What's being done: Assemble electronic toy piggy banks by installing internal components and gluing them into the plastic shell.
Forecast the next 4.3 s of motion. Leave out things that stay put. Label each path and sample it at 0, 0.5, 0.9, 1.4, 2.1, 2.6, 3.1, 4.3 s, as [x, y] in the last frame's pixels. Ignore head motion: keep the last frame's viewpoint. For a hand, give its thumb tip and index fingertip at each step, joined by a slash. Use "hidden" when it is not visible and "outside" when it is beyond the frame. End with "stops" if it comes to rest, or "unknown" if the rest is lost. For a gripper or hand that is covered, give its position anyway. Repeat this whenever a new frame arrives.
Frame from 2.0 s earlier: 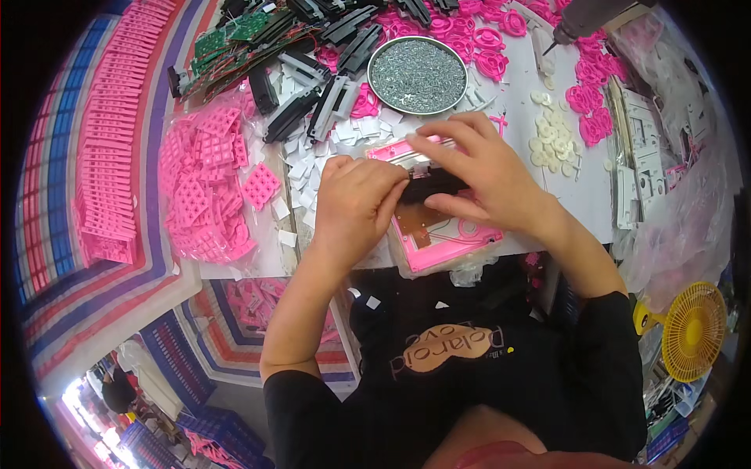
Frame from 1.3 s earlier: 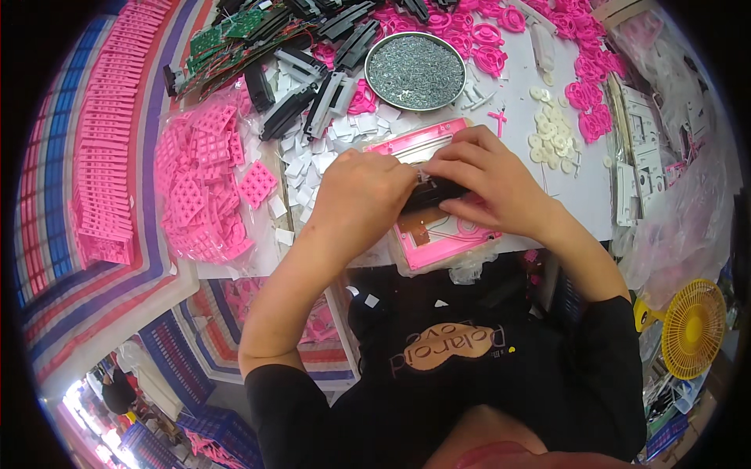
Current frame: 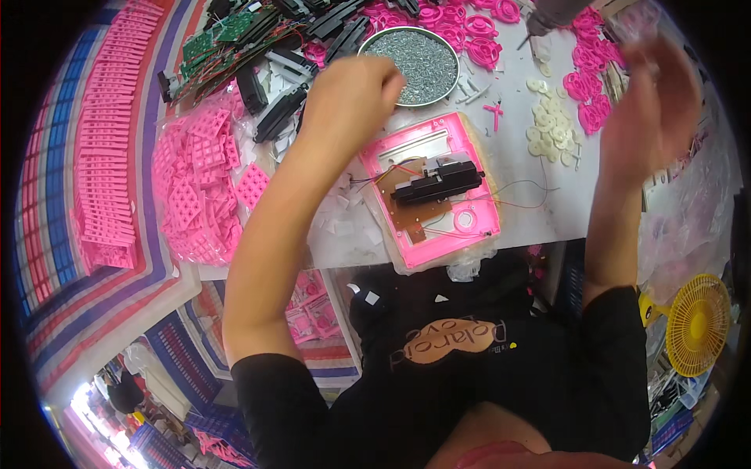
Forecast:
gray electric screwdriver: [556, 12] [440, 6] [622, 98] [614, 185] [576, 160] [566, 124] [595, 106] [658, 194]
black and gray roller mechanism: [438, 184] [438, 184] [443, 180] [430, 185] [423, 194] [429, 192] [437, 188] [443, 181]
left hand: [406, 90]/[392, 86] [405, 66]/[389, 68] [421, 195]/[420, 182] [436, 213]/[428, 197] [423, 213]/[408, 177] [421, 220]/[407, 186] [419, 167]/[401, 141] [436, 211]/[435, 199]
right hand: [606, 73]/[616, 37] outside [541, 138]/[514, 74] [501, 230]/[497, 155] [421, 188]/[436, 146] [434, 164]/[430, 118] [460, 135]/[451, 82] [591, 241]/[557, 141]

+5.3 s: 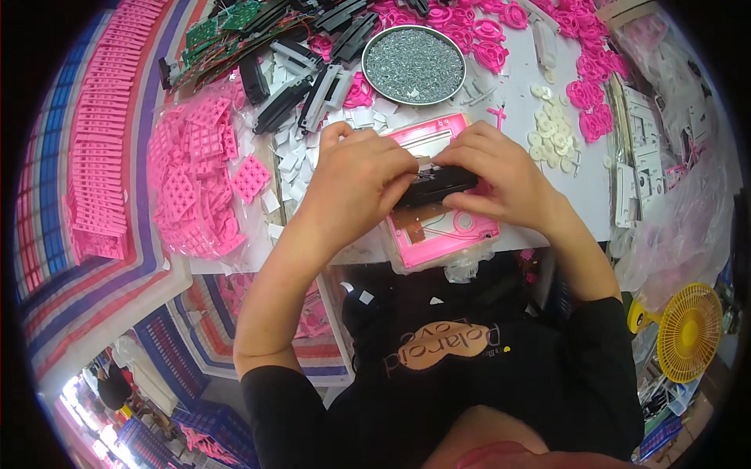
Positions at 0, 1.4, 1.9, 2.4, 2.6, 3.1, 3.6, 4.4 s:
gray electric screwdriver: hidden [537, 17] [591, 44] [576, 160] [568, 172] [546, 250] [557, 72] hidden
black and gray roller mechanism: [435, 184] [442, 185] [444, 180] [435, 190] [434, 193] [435, 192] [448, 186] [418, 137]
brown and green circuit board with wires: [411, 217] [411, 217] [411, 217] [411, 217] [411, 217] [411, 217] [411, 217] [419, 189]
left hand: [405, 178]/[408, 172] [422, 172]/[413, 159] [422, 210]/[412, 172] [429, 213]/[422, 172] [428, 216]/[420, 174] [433, 220]/[420, 185] [425, 216]/[417, 184] [417, 200]/[396, 151]
right hand: [455, 202]/[443, 162] [613, 16]/outside [518, 53]/[485, 18] [469, 189]/[477, 134] [462, 210]/[469, 152] [437, 245]/[448, 203] [455, 217]/[422, 96] [445, 148]/[438, 118]

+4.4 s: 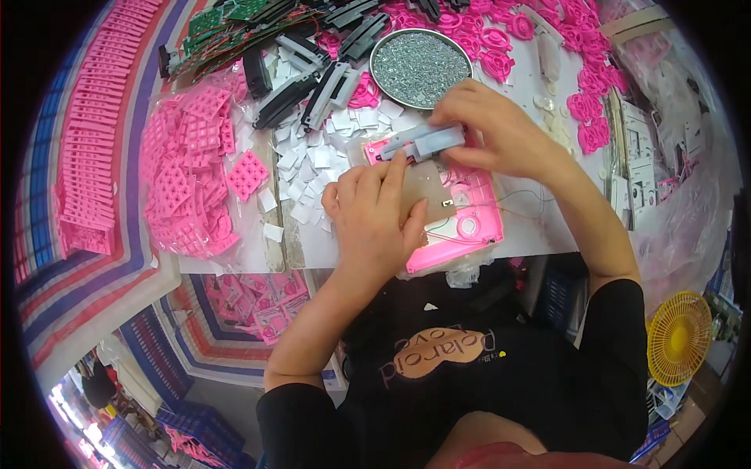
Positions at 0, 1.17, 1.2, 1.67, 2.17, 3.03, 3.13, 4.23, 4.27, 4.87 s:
gray electric screwdriver: hidden [589, 16] [594, 27] [648, 134] [563, 72] hidden hidden outside stops
black and gray roller mechanism: [422, 142] [438, 142] [442, 142] [437, 140] [437, 141] hidden hidden hidden hidden hidden
brown and green circuit board with wires: [425, 193] [437, 204] [437, 204] [437, 204] [441, 205] hidden hidden hidden hidden hidden
left hand: [417, 205]/[399, 154] [423, 127]/[417, 124] [426, 141]/[423, 138] [436, 176]/[435, 169] [435, 162]/[429, 142] [283, 331]/[269, 297] [331, 293]/[325, 261] [438, 267]/[435, 208] [440, 274]/[441, 209] [100, 215]/[94, 239]
right hand: [449, 154]/[444, 124] [541, 15]/outside [549, 20]/outside [553, 143]/[556, 98] [454, 93]/[480, 80] [512, 31]/[510, 7] [509, 39]/[515, 16] [453, 186]/[456, 175] [458, 189]/[461, 175] [536, 178]/[534, 161]

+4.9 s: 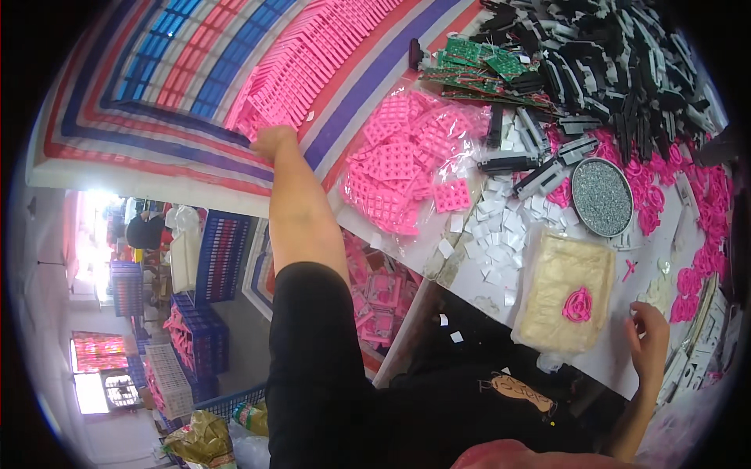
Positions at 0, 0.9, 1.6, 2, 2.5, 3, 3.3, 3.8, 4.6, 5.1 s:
pink plastic toy panel: [252, 127] [428, 188] [580, 272] [574, 270] [569, 255] [555, 262] [544, 249] [540, 234] [556, 235] [558, 290]
printed cartoon faceplate card: hidden hidden [709, 327] [568, 284] [566, 274] [554, 280] [546, 268] [543, 256] [558, 262] hidden
left hand: [282, 123]/[261, 136] [379, 229]/[379, 178] [570, 265]/[566, 215] [552, 258]/[558, 230] [551, 281]/[528, 197] [531, 241]/[523, 202] [501, 210]/[517, 216] [492, 205]/[511, 205] [508, 197]/[530, 202] [515, 329]/[537, 323]
right hand: [631, 320]/[636, 307] [710, 304]/[722, 301] [726, 322]/[729, 310] [618, 288]/[641, 250] [587, 295]/[601, 248] [577, 305]/[581, 250] [560, 333]/[566, 278] [565, 323]/[572, 279] [575, 324]/[586, 287] [594, 314]/[599, 281]

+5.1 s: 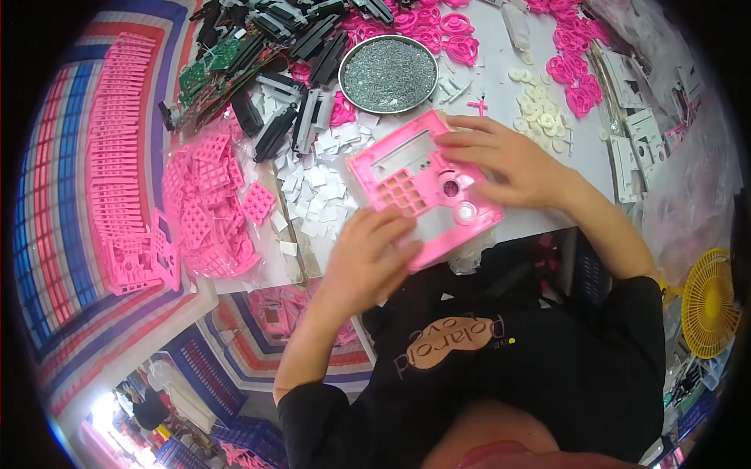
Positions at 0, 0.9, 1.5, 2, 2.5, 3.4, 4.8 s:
gray electric screwdriver: outside outside outside hidden hidden [435, 20] [529, 184]
left hand: [404, 264]/[414, 244] [431, 256]/[437, 216] [434, 191]/[440, 190] [426, 221]/[428, 203] [427, 222]/[427, 204] [403, 73]/[388, 77] [453, 216]/[449, 204]
right hand: [475, 184]/[451, 150] [524, 95]/[524, 83] [439, 178]/[433, 163] [457, 187]/[457, 177] [453, 187]/[455, 174] outside [438, 208]/[438, 177]

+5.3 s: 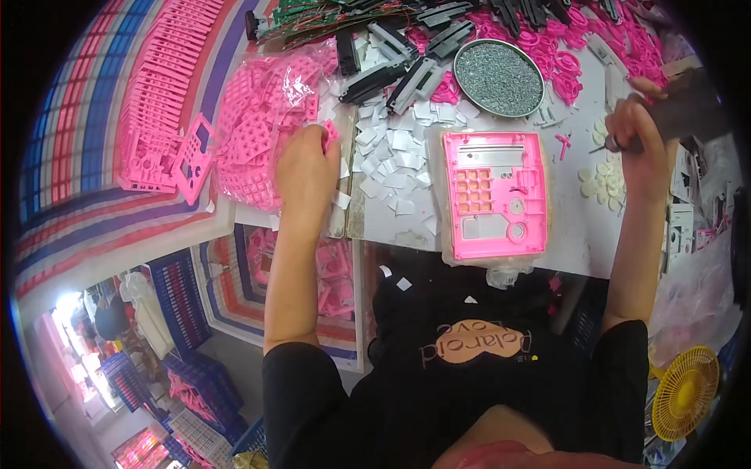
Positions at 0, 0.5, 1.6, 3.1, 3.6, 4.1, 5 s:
gray electric screwdriver: [686, 113] [674, 94] [674, 94] [674, 94] [674, 94] [674, 94] hidden
pink keypad button grid: [329, 135] [388, 161] [469, 194] stops
brown and green circuit board with wires: hidden hidden hidden outside outside [467, 145] [399, 164]
left hand: [332, 147]/[323, 138] [375, 175]/[373, 160] [417, 167]/[414, 143] outside/[308, 6] outside [425, 181]/[416, 159] [401, 182]/[407, 153]
right hand: [637, 108]/[626, 75] [633, 159]/[672, 144] [478, 241]/[473, 177] [467, 268]/[460, 197] [469, 259]/[454, 203] [496, 130]/[466, 104] [561, 162]/[528, 149]

